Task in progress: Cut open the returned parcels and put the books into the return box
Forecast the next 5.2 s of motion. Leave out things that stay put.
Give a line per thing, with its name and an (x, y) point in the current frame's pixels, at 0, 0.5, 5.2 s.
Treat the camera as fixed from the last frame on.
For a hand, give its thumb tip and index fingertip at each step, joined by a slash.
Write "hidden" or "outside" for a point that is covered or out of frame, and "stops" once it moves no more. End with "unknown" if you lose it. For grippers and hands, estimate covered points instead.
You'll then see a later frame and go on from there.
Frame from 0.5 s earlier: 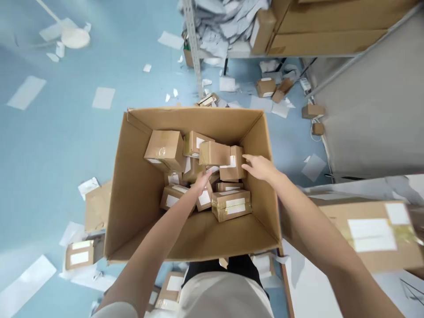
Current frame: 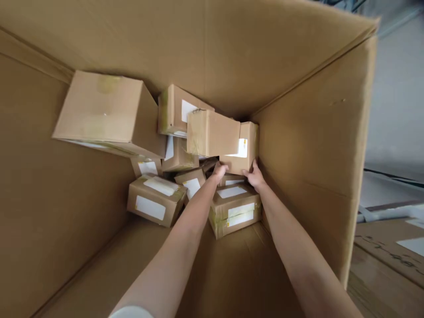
medium taped parcel with narrow label: (251, 189) (239, 191) outside
small oblong parcel with yellow tape: (235, 210) (235, 210) outside

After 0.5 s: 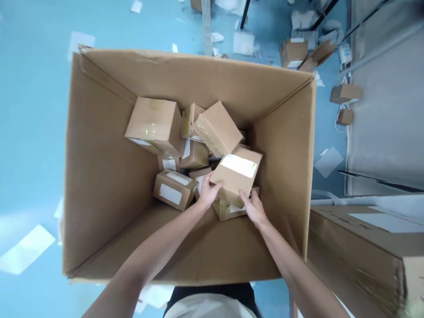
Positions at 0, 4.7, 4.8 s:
medium taped parcel with narrow label: (237, 175) outside outside
small oblong parcel with yellow tape: (232, 208) outside outside
left hand: (222, 183)/(216, 172) outside outside
right hand: (239, 195)/(241, 190) outside outside

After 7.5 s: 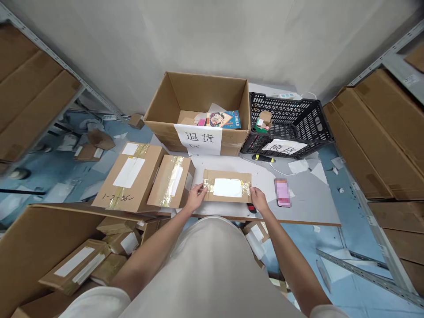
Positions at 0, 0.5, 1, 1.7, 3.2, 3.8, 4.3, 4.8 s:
red and black utility knife: (252, 208) (252, 208) (252, 208) hidden (255, 168) (219, 176) (266, 185) (265, 190)
left hand: (207, 188)/(207, 185) (203, 198)/(205, 186) (206, 189)/(206, 186) (206, 203)/(205, 191) (218, 198)/(222, 190) (218, 198)/(221, 191) (219, 199)/(221, 193) (224, 199)/(220, 172)
right hand: (252, 186)/(247, 190) (250, 198)/(249, 192) (248, 194)/(247, 193) (243, 206)/(243, 193) (252, 183)/(253, 170) (233, 185)/(219, 181) (287, 196)/(268, 189) (266, 199)/(265, 191)

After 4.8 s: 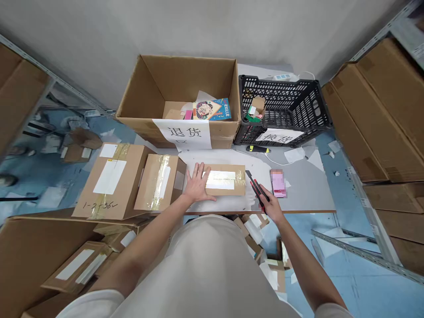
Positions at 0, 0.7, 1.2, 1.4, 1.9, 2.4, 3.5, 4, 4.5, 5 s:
small oblong parcel with yellow tape: (222, 180) (221, 179) (220, 170) (221, 178) stops
red and black utility knife: (257, 190) (259, 192) (267, 195) (238, 185) (241, 193) (237, 206) (258, 188) (259, 190) (261, 205) (259, 192)
left hand: (216, 198)/(210, 169) (217, 198)/(209, 168) (222, 187)/(203, 167) (212, 187)/(203, 181) (209, 190)/(200, 173) (209, 160)/(211, 154) (221, 198)/(215, 169) stops
right hand: (260, 195)/(259, 185) (264, 203)/(261, 191) (261, 198)/(259, 193) (240, 187)/(239, 184) (240, 197)/(241, 194) (240, 205)/(239, 204) (260, 193)/(257, 188) (264, 199)/(260, 193) (266, 211)/(260, 205) (261, 195)/(258, 190)

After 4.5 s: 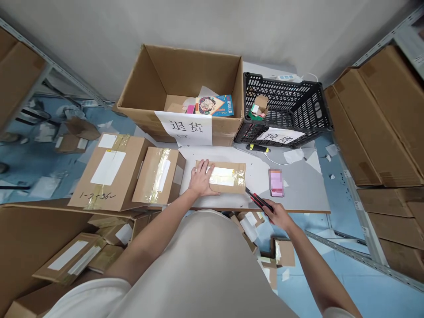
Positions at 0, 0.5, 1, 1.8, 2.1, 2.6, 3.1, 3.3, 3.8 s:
red and black utility knife: (260, 202) (258, 190) (258, 195) (256, 183) (248, 184) (248, 188) (247, 193) stops
left hand: (218, 193)/(214, 165) (218, 193)/(214, 166) (218, 194)/(214, 166) (217, 197)/(215, 180) (214, 199)/(214, 184) (212, 198)/(215, 185) (210, 198)/(211, 180) (201, 197)/(205, 169) (193, 191)/(203, 171)
right hand: (264, 208)/(258, 203) (260, 193)/(257, 188) (261, 200)/(257, 194) (258, 189)/(260, 182) (248, 190)/(252, 180) (225, 177)/(221, 165) (227, 157)/(227, 150) (227, 177)/(224, 169) (229, 211)/(228, 207)

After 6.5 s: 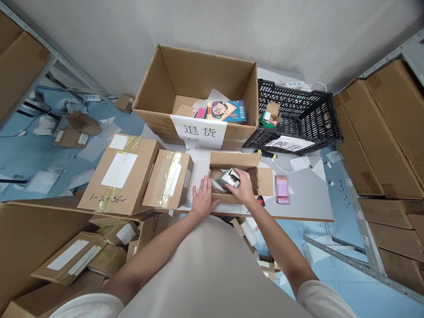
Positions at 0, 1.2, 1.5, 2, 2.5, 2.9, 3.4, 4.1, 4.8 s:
green and white product box: (227, 179) (227, 204) (220, 198) (223, 197) (222, 196) (229, 197) (227, 196) (222, 200) (228, 206)
right hand: (228, 184)/(234, 167) (245, 205)/(237, 197) (233, 193)/(228, 192) (231, 198)/(228, 190) (225, 204)/(221, 189) (228, 207)/(226, 190) (231, 203)/(227, 200) (224, 197)/(223, 191) (234, 194)/(228, 192)

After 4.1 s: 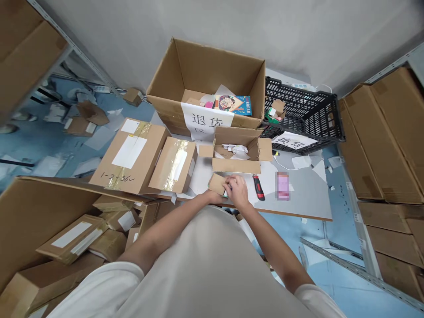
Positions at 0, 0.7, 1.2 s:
right hand: (226, 184)/(225, 179) (236, 183)/(230, 181) (232, 198)/(225, 185)

